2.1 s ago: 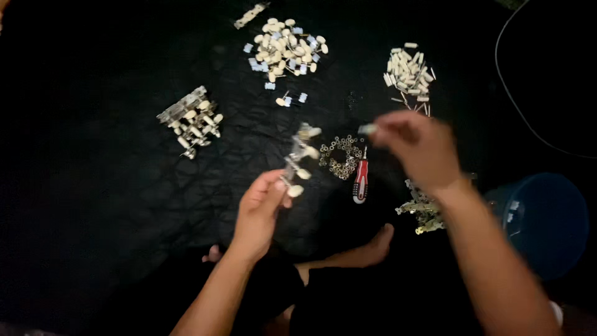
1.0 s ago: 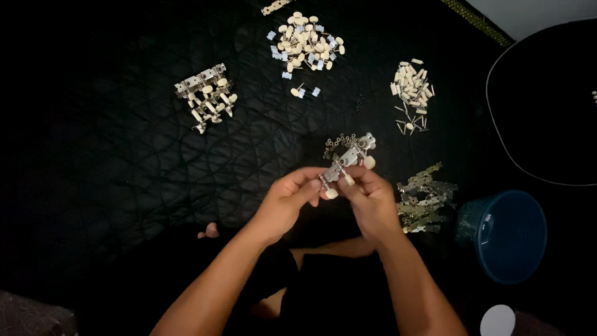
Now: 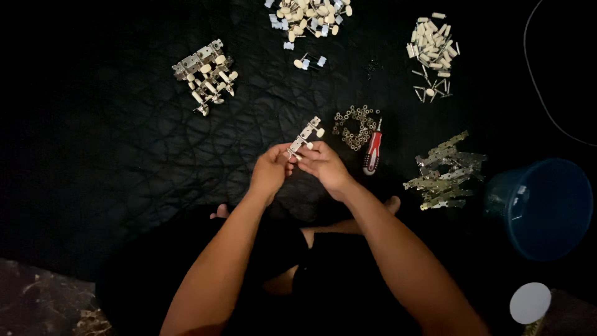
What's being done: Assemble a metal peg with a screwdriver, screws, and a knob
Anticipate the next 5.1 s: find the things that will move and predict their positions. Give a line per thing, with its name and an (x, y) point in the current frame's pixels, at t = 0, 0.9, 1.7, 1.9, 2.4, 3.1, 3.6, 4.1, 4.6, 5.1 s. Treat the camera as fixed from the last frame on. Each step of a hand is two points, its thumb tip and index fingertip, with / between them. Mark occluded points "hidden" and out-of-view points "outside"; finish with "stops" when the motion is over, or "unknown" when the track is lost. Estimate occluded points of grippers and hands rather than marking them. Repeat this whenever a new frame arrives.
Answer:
metal tuner plate with three cream knobs: (303, 137) (303, 135) (306, 135) (307, 135) (307, 134) (306, 134) (307, 133) (307, 132) (294, 148) (296, 150)
right hand: (306, 161)/(306, 147) (313, 162)/(322, 139) (440, 87)/(443, 76) (419, 118)/(416, 109) (370, 125)/(371, 122) (371, 117)/(367, 113) (370, 125)/(369, 117) (357, 129)/(362, 128) (292, 140)/(293, 136) (294, 145)/(301, 146)

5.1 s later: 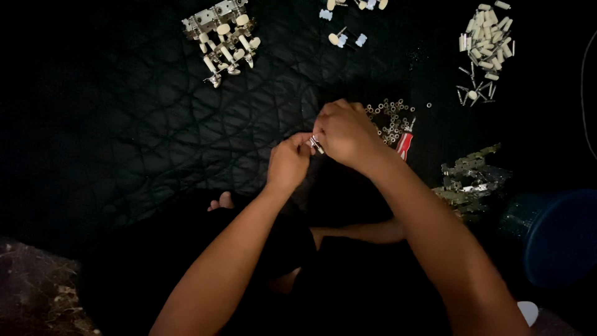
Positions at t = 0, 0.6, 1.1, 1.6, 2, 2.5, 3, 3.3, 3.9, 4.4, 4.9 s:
metal tuner plate with three cream knobs: (315, 142) (316, 143) (315, 145) (315, 144) (319, 139) (333, 125) (333, 125) (333, 126) (315, 145) stops
right hand: (315, 136)/(321, 137) (314, 138)/(324, 139) (313, 136)/(320, 136) (312, 136)/(319, 137) (318, 141)/(319, 135) (394, 130)/(397, 122) (378, 141)/(379, 139) (373, 135)/(379, 134) (311, 137)/(317, 141) (314, 138)/(324, 143) (314, 139)/(325, 144)

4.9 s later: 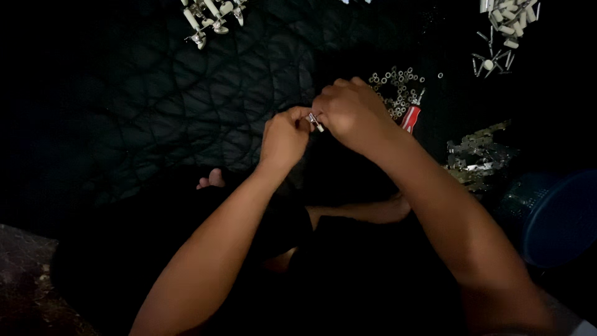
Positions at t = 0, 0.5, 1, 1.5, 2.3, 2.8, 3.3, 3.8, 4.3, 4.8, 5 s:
metal tuner plate with three cream knobs: (314, 119) (315, 120) (314, 122) (327, 113) (334, 101) (336, 99) (335, 102) (333, 101) (316, 121) stops
right hand: (314, 111)/(326, 118) (314, 113)/(326, 118) (313, 112)/(328, 120) (330, 101)/(334, 101) (454, 79)/(452, 65) (420, 44)/(418, 38) (420, 55)/(423, 49) (351, 107)/(345, 101) (320, 117)/(322, 117) (319, 112)/(319, 112) (317, 112)/(319, 112)

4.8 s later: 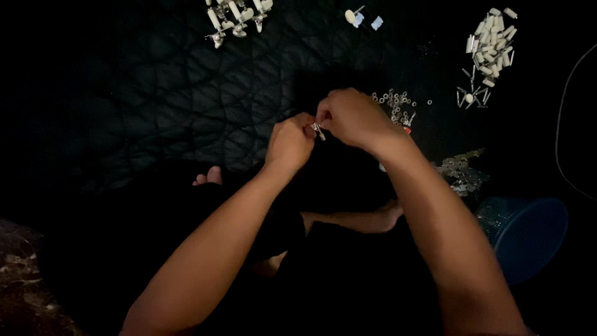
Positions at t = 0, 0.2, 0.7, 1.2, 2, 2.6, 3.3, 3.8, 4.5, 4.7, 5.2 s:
metal tuner plate with three cream knobs: (318, 130) (318, 127) (317, 127) (336, 115) (338, 115) (338, 115) (339, 115) (339, 115) (339, 114) (338, 114) (327, 123)
red and white screwdriver: (406, 132) (406, 132) (406, 132) (409, 142) (414, 164) (350, 152) (348, 151) (347, 151) (338, 137) (339, 139) (359, 133)
right hand: (324, 121)/(322, 122) (321, 121)/(323, 122) (321, 124)/(326, 127) (356, 137)/(363, 128) (424, 186)/(428, 156) (353, 170)/(353, 149) (352, 168)/(352, 149) (350, 168)/(349, 149) (331, 139)/(335, 130) (328, 143)/(331, 126) (343, 131)/(353, 122)

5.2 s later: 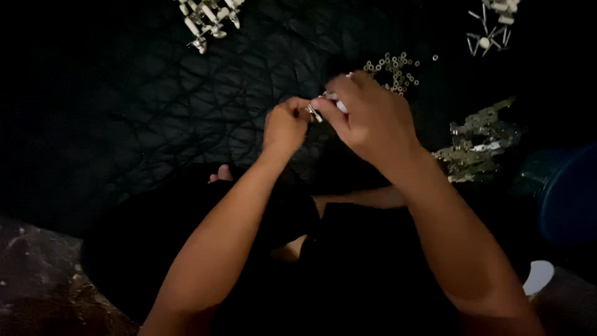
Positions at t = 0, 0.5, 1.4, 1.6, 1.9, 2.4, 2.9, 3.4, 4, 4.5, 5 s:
metal tuner plate with three cream knobs: (322, 103) (316, 110) (318, 104) (323, 99) (316, 108) (319, 103) (321, 100) (319, 102) (322, 104) (330, 93) (326, 98)
red and white screwdriver: (339, 104) (332, 108) (327, 107) (331, 101) (335, 101) (326, 103) (328, 103) (332, 106) (321, 115) (335, 104) (328, 102)
right hand: (321, 105)/(330, 93) (323, 110)/(324, 93) (315, 112)/(321, 93) (323, 100)/(334, 89) (323, 103)/(336, 96) (326, 108)/(320, 75) (323, 104)/(339, 92) (325, 111)/(324, 87) (315, 116)/(324, 102) (329, 113)/(332, 95) (326, 104)/(336, 89)

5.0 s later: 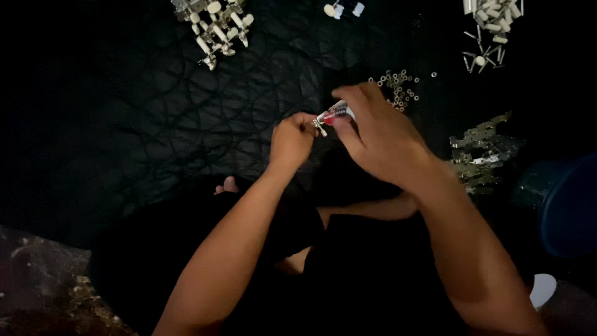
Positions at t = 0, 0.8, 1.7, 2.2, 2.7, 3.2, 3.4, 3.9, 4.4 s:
red and white screwdriver: (337, 115) (338, 120) (332, 128) (337, 121) (327, 120) (340, 115) stops
right hand: (335, 117)/(344, 102) (342, 126)/(339, 106) (324, 127)/(336, 119) (340, 131)/(341, 106) (333, 113)/(333, 106) (333, 115)/(359, 104) (345, 127)/(345, 105) (336, 117)/(345, 105) (327, 118)/(349, 107)

